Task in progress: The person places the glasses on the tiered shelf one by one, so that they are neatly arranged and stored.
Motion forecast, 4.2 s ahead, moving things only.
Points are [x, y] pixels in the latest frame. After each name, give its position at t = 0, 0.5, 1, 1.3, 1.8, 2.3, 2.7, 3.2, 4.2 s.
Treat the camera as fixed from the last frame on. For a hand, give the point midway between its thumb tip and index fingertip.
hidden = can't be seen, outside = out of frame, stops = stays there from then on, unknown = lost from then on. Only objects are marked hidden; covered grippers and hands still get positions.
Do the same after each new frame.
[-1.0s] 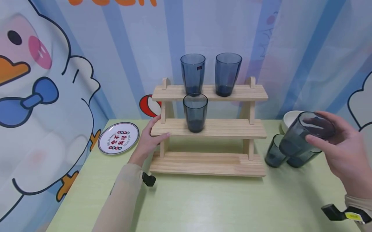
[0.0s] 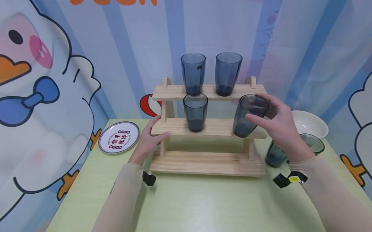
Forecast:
blue-gray glass tumbler: [249, 116] [235, 113] [230, 113] stops
right hand: [246, 105] [232, 101] [226, 102] [225, 102] [224, 102] [226, 103] [238, 104] [261, 111] [306, 130]

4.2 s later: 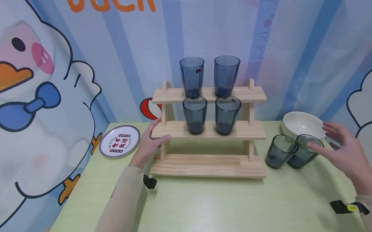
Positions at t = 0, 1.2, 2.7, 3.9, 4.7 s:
blue-gray glass tumbler: [303, 152] [304, 151] [313, 155] [290, 156] [240, 155]
right hand: [305, 130] [295, 140] [307, 143] [284, 145] [235, 145]

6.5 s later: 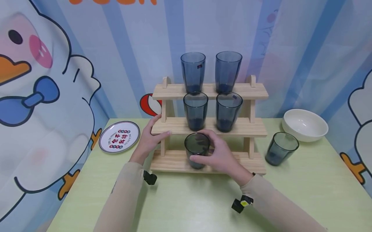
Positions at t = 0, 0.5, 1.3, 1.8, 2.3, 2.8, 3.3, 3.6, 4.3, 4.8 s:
blue-gray glass tumbler: [281, 149] [281, 149] [281, 149] [281, 149] [281, 149] [281, 149] [281, 149] [281, 148] [283, 152] [290, 152]
right hand: [192, 143] [194, 142] [232, 143] [258, 143] [278, 138] [279, 135] [276, 137] [274, 138] [276, 141] [281, 140]

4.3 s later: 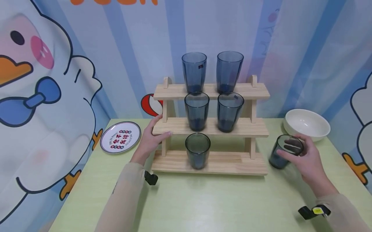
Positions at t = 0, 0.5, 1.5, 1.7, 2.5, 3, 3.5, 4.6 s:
blue-gray glass tumbler: [285, 152] [292, 152] [279, 151] [273, 151] [245, 154] [236, 153] [233, 152] [232, 152]
right hand: [278, 141] [283, 140] [272, 140] [266, 140] [238, 144] [230, 143] [227, 142] [231, 141]

